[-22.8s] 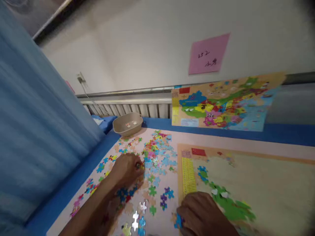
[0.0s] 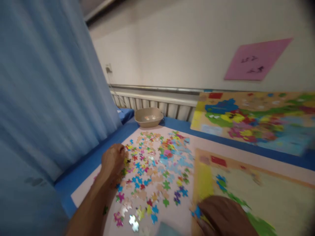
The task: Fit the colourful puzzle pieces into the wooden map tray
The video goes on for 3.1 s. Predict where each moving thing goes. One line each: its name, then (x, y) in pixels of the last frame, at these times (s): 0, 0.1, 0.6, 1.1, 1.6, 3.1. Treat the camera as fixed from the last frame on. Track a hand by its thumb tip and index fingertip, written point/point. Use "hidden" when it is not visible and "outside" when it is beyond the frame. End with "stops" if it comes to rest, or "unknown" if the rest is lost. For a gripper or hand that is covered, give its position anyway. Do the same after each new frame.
blue puzzle piece: hidden (193, 207) (200, 209) (223, 214) (243, 173) (231, 174)
small colourful puzzle piece: hidden hidden (145, 146) (181, 178) (190, 185) hidden
left hand: (120, 149)/(123, 152) (121, 148)/(123, 149) (146, 146)/(146, 147) (186, 176)/(186, 179) (191, 185)/(193, 186) (197, 190)/(193, 190)

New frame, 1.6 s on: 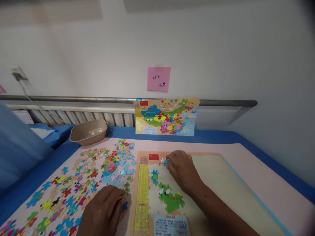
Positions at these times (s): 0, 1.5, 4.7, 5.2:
blue puzzle piece: (166, 161) (160, 165) (164, 167) (165, 167)
right hand: (168, 162)/(166, 161) (162, 167)/(160, 166) (166, 168)/(166, 170) (166, 169)/(166, 169)

